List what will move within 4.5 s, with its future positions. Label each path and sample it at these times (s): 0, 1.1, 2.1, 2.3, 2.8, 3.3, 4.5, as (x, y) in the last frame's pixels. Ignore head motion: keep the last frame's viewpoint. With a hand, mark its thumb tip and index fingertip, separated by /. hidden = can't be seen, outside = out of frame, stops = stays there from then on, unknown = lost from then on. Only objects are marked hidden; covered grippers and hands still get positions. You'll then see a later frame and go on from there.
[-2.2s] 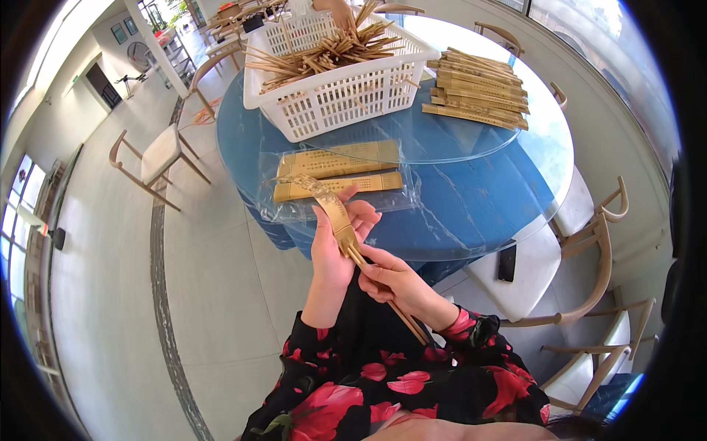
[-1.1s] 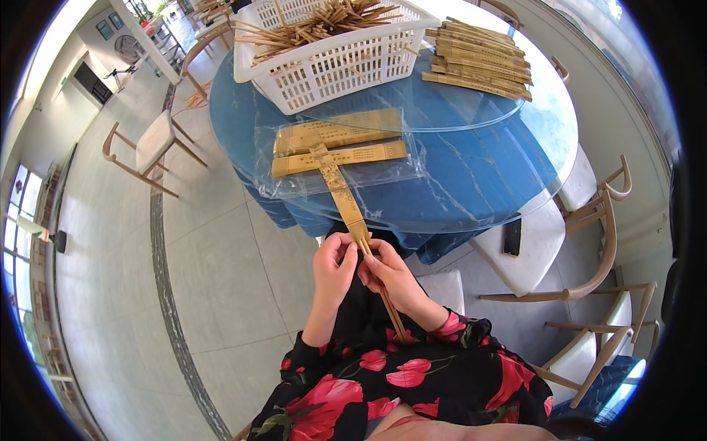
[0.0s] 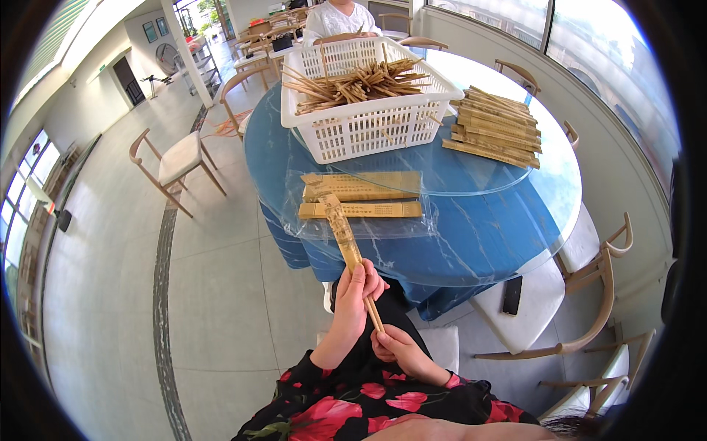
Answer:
printed tan paper chopstick sleeve: (346, 240) (356, 259) (476, 183) (499, 149) (492, 138) hidden hidden
left hand: (357, 263)/(371, 273) (354, 270)/(374, 270) (418, 321)/(426, 333) (406, 323)/(412, 328) (384, 312)/(390, 313) (317, 96)/(310, 98) (332, 104)/(315, 98)
right hand: (377, 332)/(373, 344) (371, 331)/(375, 329) (469, 206)/(456, 208) (499, 153)/(499, 140) (489, 146)/(486, 134) (427, 164)/(420, 155) (424, 173)/(417, 169)

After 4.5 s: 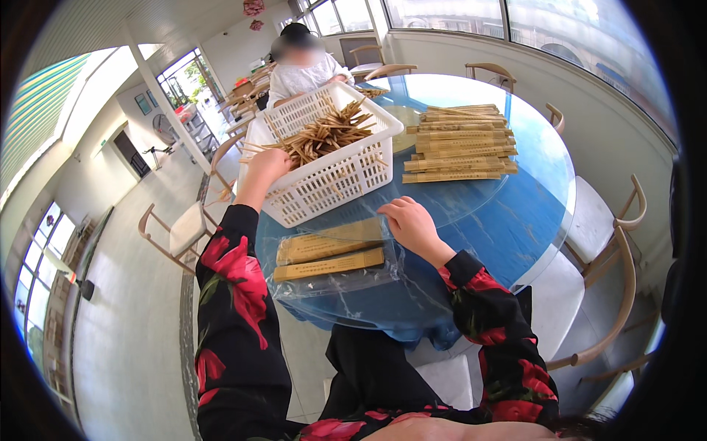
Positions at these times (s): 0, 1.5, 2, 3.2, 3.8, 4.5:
pair of wooden chopsticks: hidden hidden hidden (306, 241) (349, 247) (384, 238)
left hand: (296, 165)/(282, 163) (305, 129)/(309, 122) (319, 162)/(319, 159) (226, 187)/(270, 209) (287, 209)/(300, 192) (334, 248)/(331, 229)
right hand: (388, 215)/(381, 213) (384, 217)/(377, 216) (383, 222)/(376, 219) (369, 220)/(357, 223) (360, 247)/(343, 253) (384, 240)/(376, 234)

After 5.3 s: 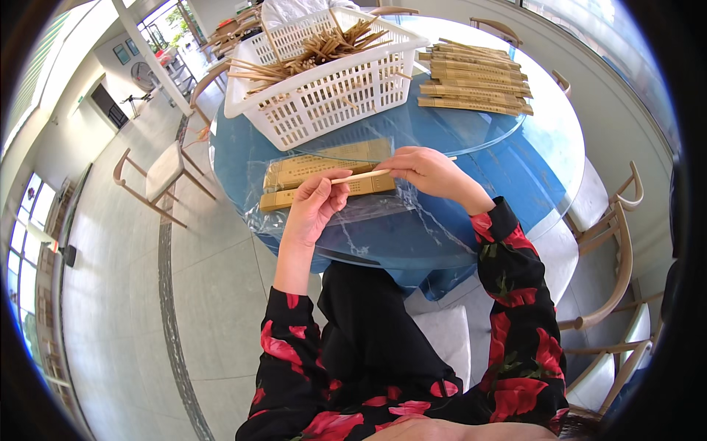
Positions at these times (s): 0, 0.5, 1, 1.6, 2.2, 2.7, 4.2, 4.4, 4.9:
pair of wooden chopsticks: (389, 172) (429, 164) (440, 163) (443, 165) (444, 165) (455, 151) (461, 167) stops
printed tan paper chopstick sleeve: hidden hidden (337, 190) (340, 191) (337, 192) (334, 136) (385, 160) (386, 155) (378, 166)
left hand: (323, 177)/(346, 171) (356, 180)/(355, 172) (371, 193)/(370, 177) (372, 193)/(368, 177) (362, 194)/(367, 188) (303, 128)/(302, 132) (340, 150)/(338, 121) (375, 146)/(364, 122) (411, 176)/(400, 137)
right hand: (392, 174)/(382, 167) (394, 168)/(396, 164) (403, 160)/(410, 160) (403, 162)/(411, 162) (405, 162)/(412, 161) (416, 138)/(426, 139) (422, 164)/(429, 164) stops

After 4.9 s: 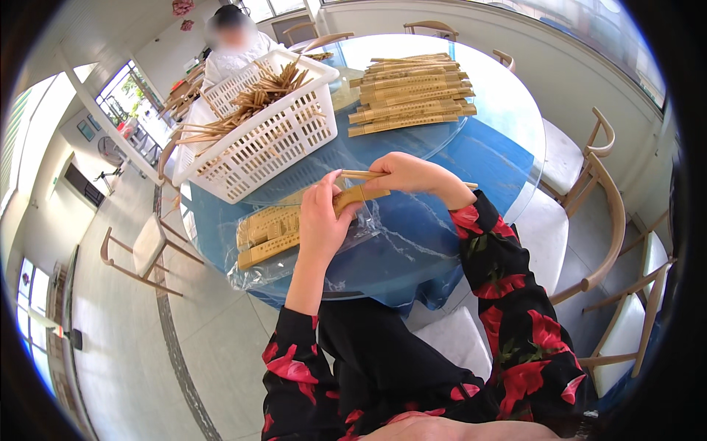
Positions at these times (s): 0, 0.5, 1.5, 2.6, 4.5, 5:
pair of wooden chopsticks: (408, 179) (404, 183) (405, 185) (405, 189) (403, 190) (422, 176)
printed tan paper chopstick sleeve: (323, 206) (314, 212) (312, 211) stops
left hand: (358, 206)/(336, 172) (360, 209)/(352, 189) (360, 210)/(355, 185) (361, 208)/(356, 192) (360, 209)/(351, 193) (357, 205)/(347, 192)
right hand: (366, 188)/(375, 191) (368, 189)/(374, 198) (369, 193)/(373, 197) (367, 199)/(372, 196) (359, 193)/(372, 191) (384, 185)/(386, 193)

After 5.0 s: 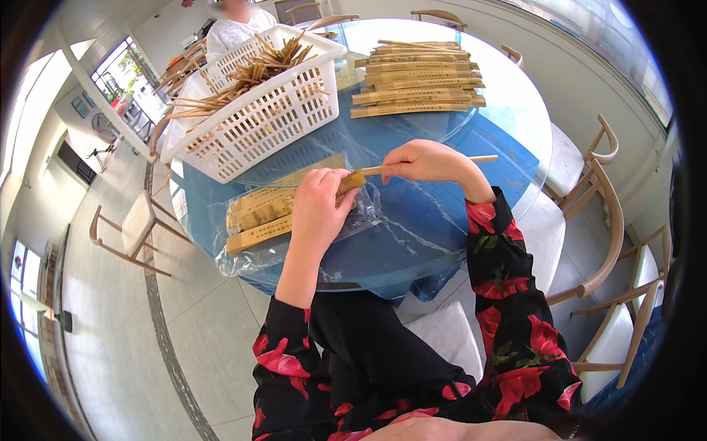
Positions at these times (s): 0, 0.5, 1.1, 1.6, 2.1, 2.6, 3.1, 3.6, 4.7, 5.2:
pair of wooden chopsticks: (426, 164) (425, 167) (425, 177) (417, 180) (413, 184) (408, 179) (374, 178) (384, 174) (291, 196) (273, 197)
printed tan paper chopstick sleeve: (304, 197) (304, 198) (304, 196) (302, 197) (306, 189) (297, 176) (259, 160) (267, 156) (195, 198) (188, 169)
left hand: (355, 190)/(346, 175) (358, 193)/(349, 177) (358, 195)/(352, 177) (343, 182)/(342, 180) (345, 180)/(345, 178) (305, 173)/(297, 166) (312, 174)/(299, 160) (305, 171)/(311, 167) (194, 188)/(202, 173) (171, 170)/(192, 144)
right hand: (385, 171)/(387, 180) (385, 177)/(381, 182) (380, 187)/(377, 192) (368, 190)/(360, 183) (361, 191)/(349, 181) (363, 179)/(347, 173) (322, 174)/(307, 166) (331, 168)/(332, 164) (345, 197)/(344, 203) (328, 215)/(338, 229)

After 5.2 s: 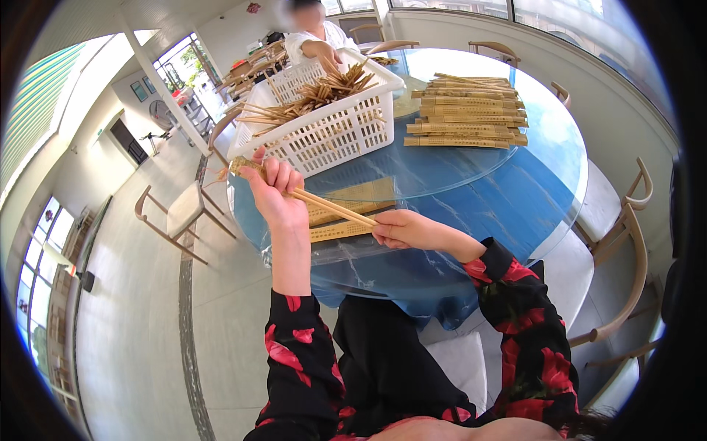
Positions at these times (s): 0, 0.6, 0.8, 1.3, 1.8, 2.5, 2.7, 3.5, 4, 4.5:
printed tan paper chopstick sleeve: (253, 168) (283, 169) (300, 181) (305, 188) (308, 190) (307, 212) (305, 217) (313, 224) (312, 213) (311, 210)
left hand: (237, 166)/(260, 146) (283, 173)/(305, 154) (293, 182)/(318, 174) (304, 193)/(325, 188) (314, 200)/(337, 202) (235, 186)/(239, 165) (230, 192)/(232, 171) (240, 200)/(243, 186) (275, 196)/(287, 186) (302, 203)/(317, 198)
right hand: (372, 229)/(379, 243) (366, 231)/(371, 247) (363, 231)/(365, 247) (362, 244)/(368, 239) (361, 250)/(369, 254) (376, 240)/(384, 253) (376, 244)/(384, 254) (372, 246)/(381, 256) (371, 239)/(378, 251) (370, 252)/(370, 243)

